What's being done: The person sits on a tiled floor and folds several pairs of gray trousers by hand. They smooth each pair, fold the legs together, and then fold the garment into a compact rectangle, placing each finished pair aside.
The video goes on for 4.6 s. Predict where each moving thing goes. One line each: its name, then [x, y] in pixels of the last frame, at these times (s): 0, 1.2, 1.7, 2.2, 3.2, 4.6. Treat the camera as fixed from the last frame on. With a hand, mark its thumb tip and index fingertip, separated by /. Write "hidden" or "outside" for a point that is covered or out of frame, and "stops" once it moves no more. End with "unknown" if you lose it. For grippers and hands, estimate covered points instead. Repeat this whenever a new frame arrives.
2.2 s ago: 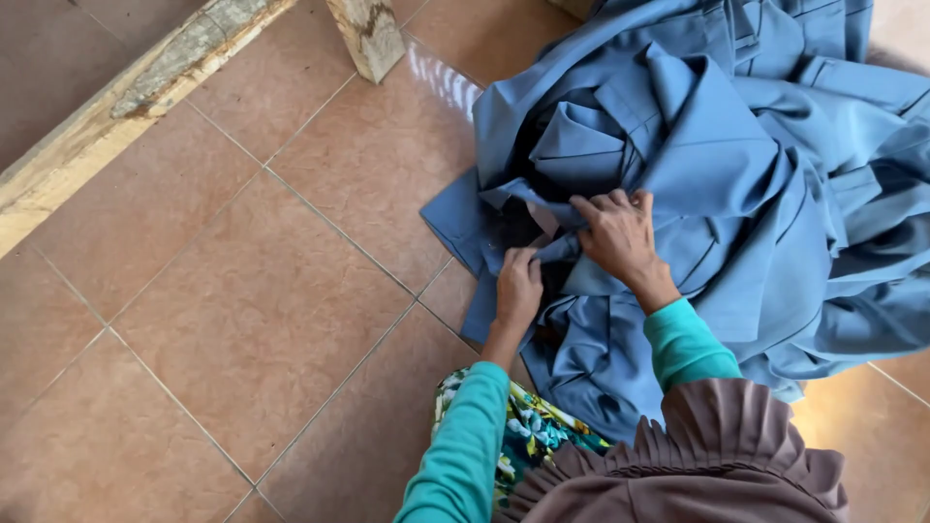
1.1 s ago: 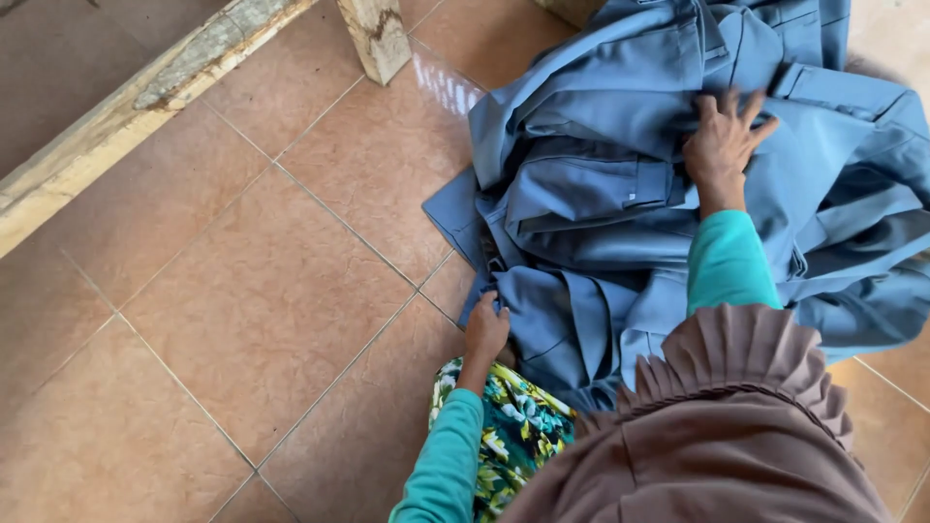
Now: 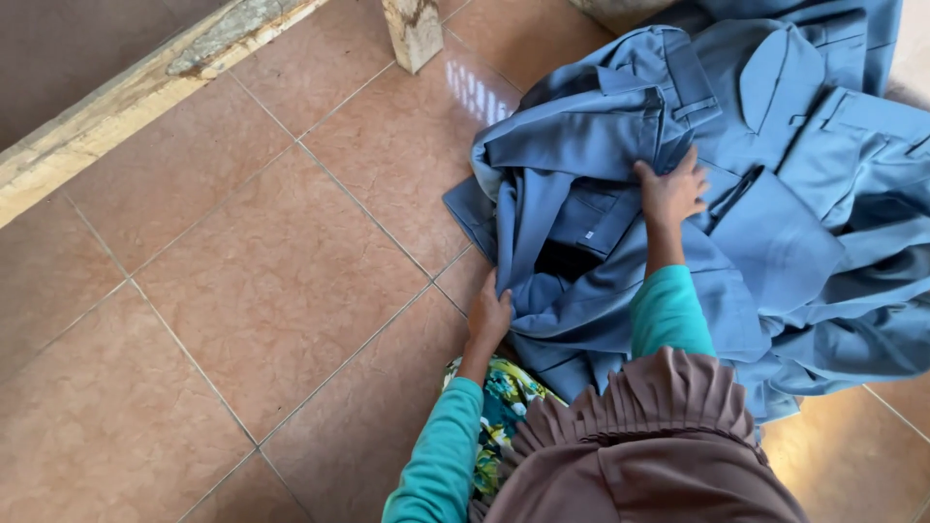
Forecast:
blue-gray trousers: [596, 160] [448, 209] [361, 316] [370, 310] [307, 339] [288, 369]
left hand: [507, 289]/[493, 268] [409, 316]/[390, 299] [281, 423]/[253, 408] [315, 347]/[304, 352] [231, 415]/[234, 424] [202, 447]/[156, 477]
right hand: [636, 166]/[695, 148] [449, 264]/[435, 262] [367, 234]/[338, 241] [291, 290]/[273, 267] [246, 391]/[237, 387] [365, 375]/[362, 353]

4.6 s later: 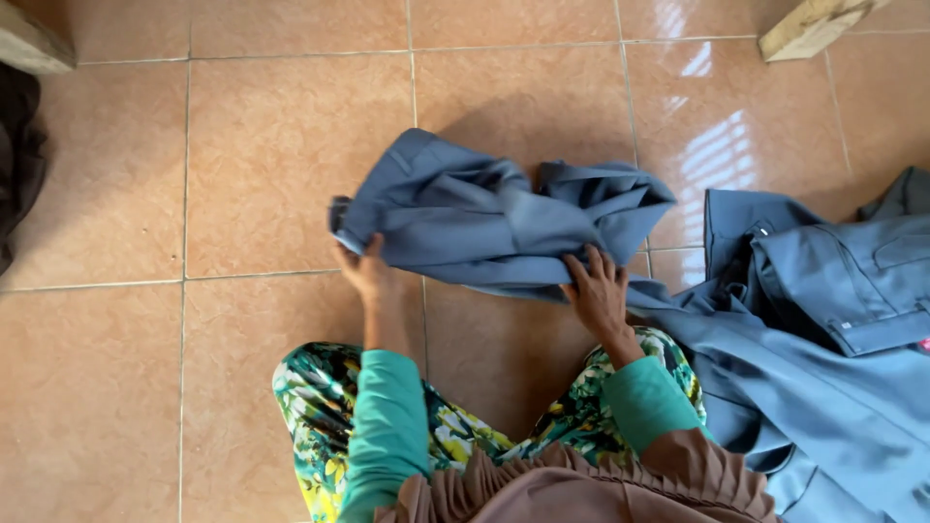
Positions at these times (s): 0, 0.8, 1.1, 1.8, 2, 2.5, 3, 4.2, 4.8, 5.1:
blue-gray trousers: [501, 221] [442, 248] [437, 245] [429, 238] [431, 236] [432, 225] [457, 230] [361, 215] [377, 244] [380, 241]
left hand: [386, 227]/[342, 221] [347, 273]/[361, 286] [367, 258]/[378, 294] [472, 291]/[460, 256] [477, 286]/[486, 266] [469, 248]/[473, 239] [390, 255]/[396, 242] [244, 252]/[238, 241] [331, 296]/[325, 267] [356, 290]/[338, 258]
right hand: [560, 275]/[567, 256] [576, 191]/[582, 196] [527, 248]/[527, 245] [539, 276]/[529, 272] [591, 241]/[574, 223] [549, 250]/[522, 235] [695, 185]/[721, 171] [594, 208]/[601, 213] [535, 209]/[534, 200] [454, 227]/[478, 208]

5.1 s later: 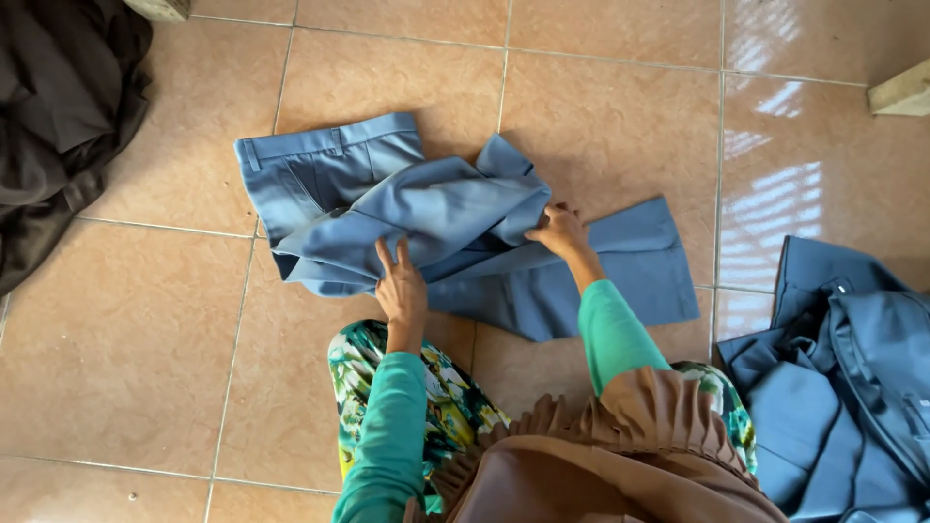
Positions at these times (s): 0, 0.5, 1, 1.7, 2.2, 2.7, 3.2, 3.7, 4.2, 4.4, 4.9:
blue-gray trousers: [443, 230] [437, 234] [449, 252] [441, 245] [439, 262] [446, 280] [465, 272] [482, 253] [499, 246] [466, 237] [457, 236]
left hand: [412, 274]/[402, 239] [437, 271]/[438, 261] [431, 330]/[439, 323] [387, 259]/[396, 271] [387, 272]/[395, 271] [374, 286]/[320, 284] [470, 282]/[477, 246] [502, 224]/[510, 212] [421, 207]/[393, 187] [348, 198]/[314, 188] [519, 287]/[517, 287]
right hand: [518, 228]/[543, 214] [656, 224]/[650, 219] [723, 348]/[704, 336] [518, 195]/[533, 185] [662, 241]/[677, 233] [619, 312]/[621, 299] [655, 312]/[666, 306] [691, 290]/[705, 289] [724, 282]/[742, 283] [715, 282]/[716, 274] [690, 292]/[687, 281]

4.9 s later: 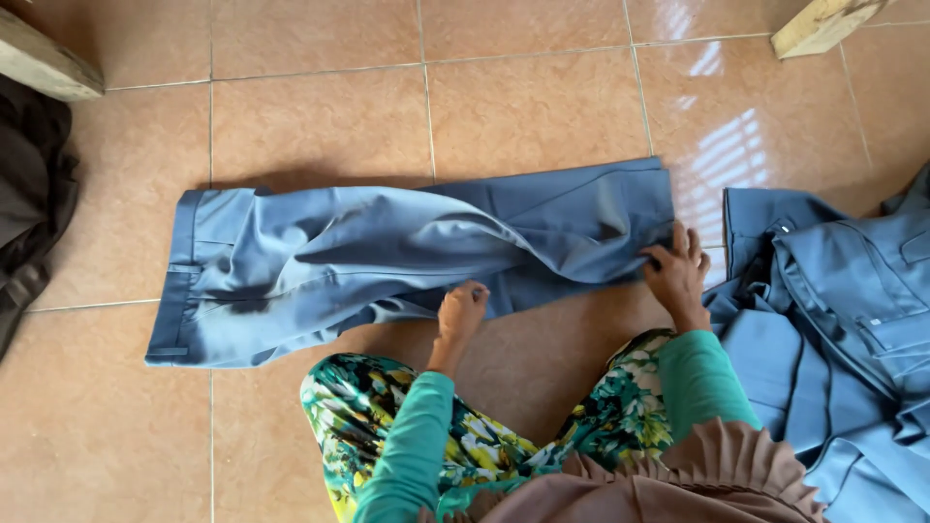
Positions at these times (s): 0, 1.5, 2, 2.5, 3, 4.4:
blue-gray trousers: [414, 254] [416, 260] [411, 257] [407, 265] [414, 264] [431, 266]
left hand: [485, 291]/[483, 292] [391, 288]/[381, 300] [361, 314]/[358, 317] [386, 332]/[381, 334] [435, 337]/[379, 336] [526, 222]/[520, 193]
right hand: [647, 264]/[642, 253] [652, 205]/[666, 193] [632, 211]/[642, 198] [647, 215]/[657, 202] [644, 232]/[665, 228] [582, 220]/[589, 196]

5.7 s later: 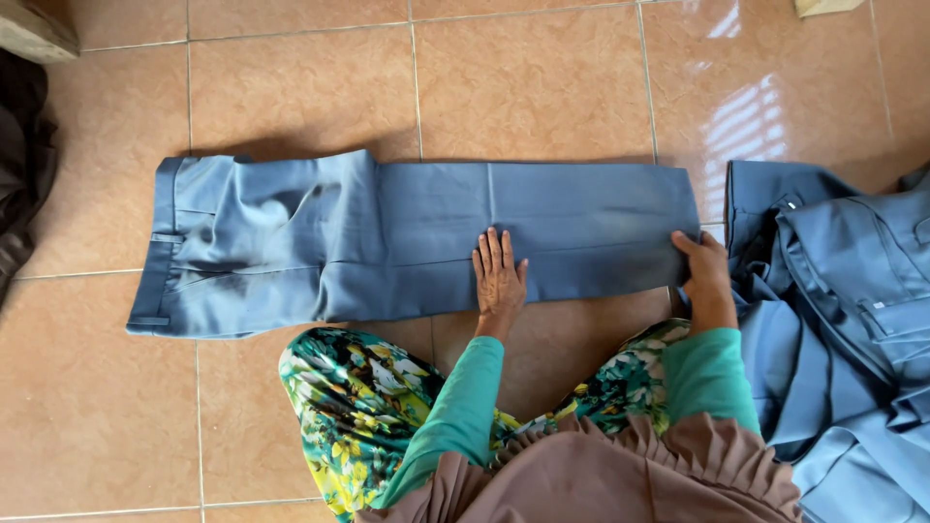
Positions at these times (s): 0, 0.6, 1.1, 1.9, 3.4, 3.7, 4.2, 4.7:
blue-gray trousers: [414, 243] [492, 249] [439, 244] [425, 245] [428, 242] [430, 245] [446, 245] [490, 249]
left hand: [526, 258]/[505, 230] [629, 271]/[612, 240] [499, 216]/[522, 214] [451, 262]/[425, 241] [504, 266]/[486, 238] [476, 275]/[451, 251] [477, 281]/[458, 258] [528, 288]/[511, 261]
right hand: [675, 230]/[688, 226] [773, 231]/[781, 213] [535, 227]/[546, 214] [550, 257]/[562, 236] [545, 253]/[558, 229] [607, 230]/[630, 231] [624, 247]/[642, 249] [655, 253]/[667, 233]

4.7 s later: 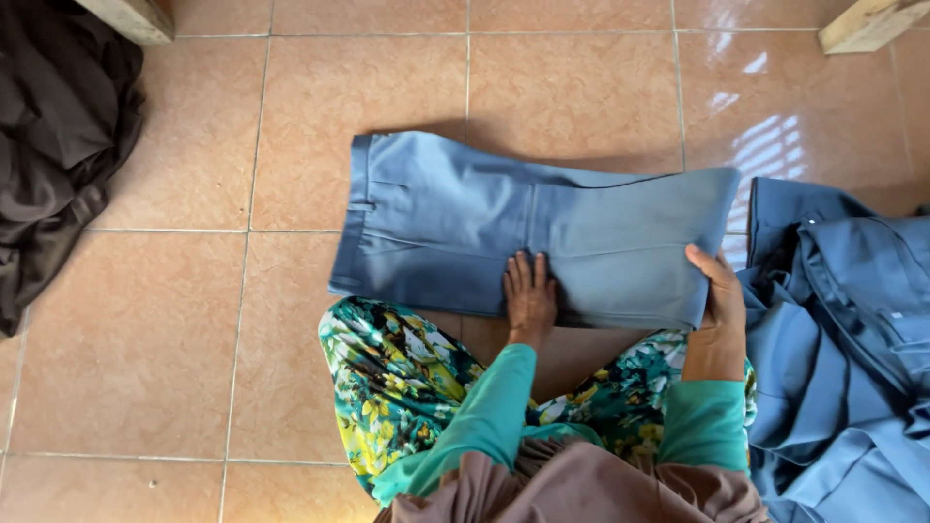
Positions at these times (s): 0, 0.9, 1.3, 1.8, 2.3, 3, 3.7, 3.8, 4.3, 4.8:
blue-gray trousers: [523, 237] [523, 234] [513, 239] [513, 239] [511, 242] [519, 246] [543, 220] stops
left hand: [555, 280]/[540, 252] [458, 246]/[447, 250] [436, 266]/[416, 243] [457, 243]/[440, 221] [442, 253]/[411, 228] [472, 256]/[453, 246] [466, 221]/[463, 206] [447, 245]/[441, 236] [455, 261]/[435, 266] [451, 261]/[432, 253]
right hand: [682, 244]/[694, 230] [545, 247]/[542, 228] [567, 263]/[565, 244] [574, 261]/[588, 236] [561, 221]/[576, 196] [575, 330]/[555, 278] [586, 279]/[603, 276] [591, 278]/[612, 270] [592, 287]/[603, 293] [604, 284]/[606, 295]

